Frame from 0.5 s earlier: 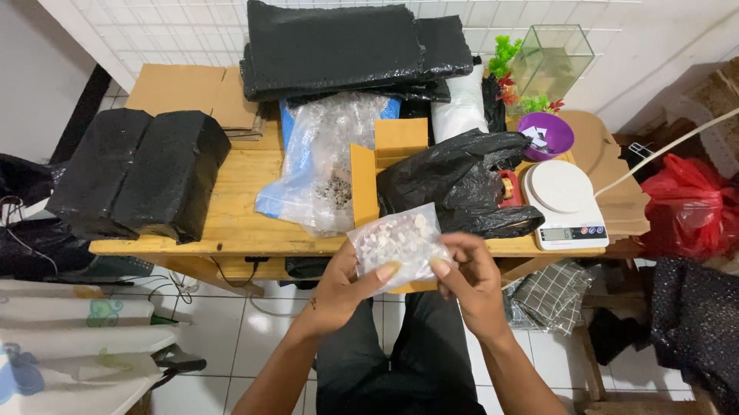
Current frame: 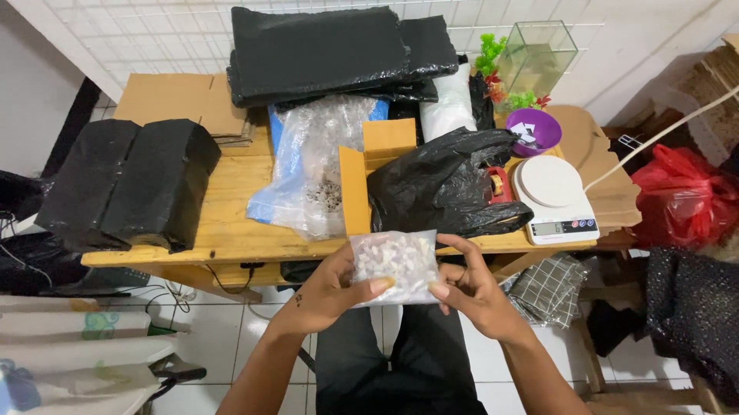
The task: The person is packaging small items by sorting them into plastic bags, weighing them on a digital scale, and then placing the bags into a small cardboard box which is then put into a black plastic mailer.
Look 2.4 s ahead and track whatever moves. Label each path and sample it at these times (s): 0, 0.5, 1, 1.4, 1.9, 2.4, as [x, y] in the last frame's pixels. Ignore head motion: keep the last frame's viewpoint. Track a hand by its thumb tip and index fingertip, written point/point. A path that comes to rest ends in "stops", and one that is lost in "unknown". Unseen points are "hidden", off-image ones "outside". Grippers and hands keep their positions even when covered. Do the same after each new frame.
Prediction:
small clear bag of white stones: [394, 267] [420, 303] [452, 303] [464, 297] [604, 169] [497, 188]
left hand: [380, 280]/[388, 242] [406, 317]/[419, 298] [437, 317]/[459, 302] [459, 274]/[469, 266] [510, 229]/[514, 186] [491, 241]/[482, 227]
right hand: [439, 284]/[440, 235] [474, 312]/[464, 255] [463, 358]/[426, 255] [468, 325]/[450, 270] [563, 183]/[574, 169] [489, 212]/[482, 200]

